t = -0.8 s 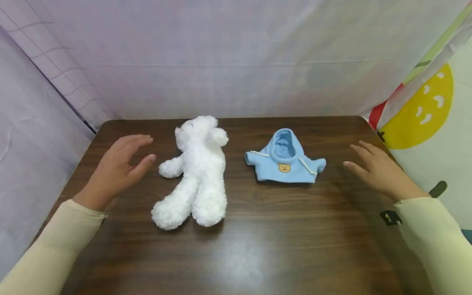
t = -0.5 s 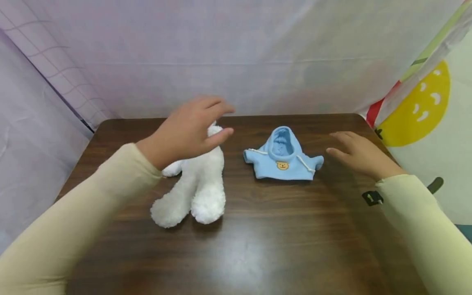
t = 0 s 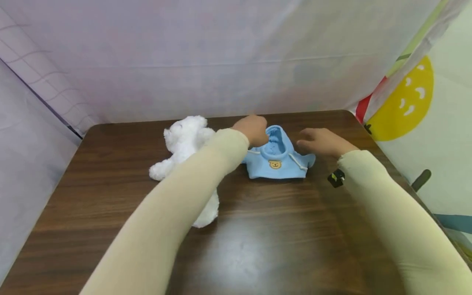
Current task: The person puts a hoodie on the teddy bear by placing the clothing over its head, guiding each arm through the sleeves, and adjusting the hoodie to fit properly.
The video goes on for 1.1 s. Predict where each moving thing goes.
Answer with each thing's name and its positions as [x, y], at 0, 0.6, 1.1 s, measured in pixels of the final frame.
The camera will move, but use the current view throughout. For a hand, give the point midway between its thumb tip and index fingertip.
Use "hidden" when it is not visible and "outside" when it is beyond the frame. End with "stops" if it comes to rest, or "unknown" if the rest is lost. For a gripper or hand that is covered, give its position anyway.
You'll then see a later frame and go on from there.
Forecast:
small light blue hoodie: [277, 157] [276, 157] [278, 143]
left hand: [268, 139] [260, 149] [264, 138]
right hand: [304, 139] [296, 150] [302, 130]

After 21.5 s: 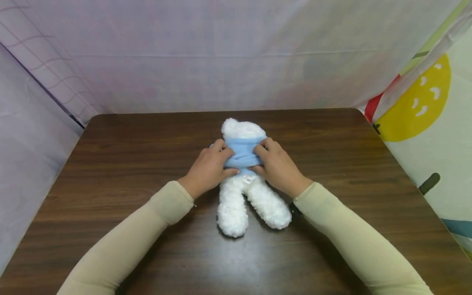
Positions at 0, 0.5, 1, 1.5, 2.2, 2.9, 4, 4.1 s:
white plush teddy bear: [243, 180] [242, 180] [240, 176] [240, 171] [243, 176] [244, 178] [261, 164] [259, 167]
small light blue hoodie: [243, 154] [241, 156] [240, 152] [241, 148] [244, 153] [244, 154] [239, 136] [238, 144]
left hand: [243, 164] [242, 164] [228, 166] [226, 164] [236, 169] [235, 172] [242, 156] [242, 167]
right hand: [259, 162] [258, 159] [259, 163] [258, 168] [266, 172] [267, 176] [276, 147] [269, 154]

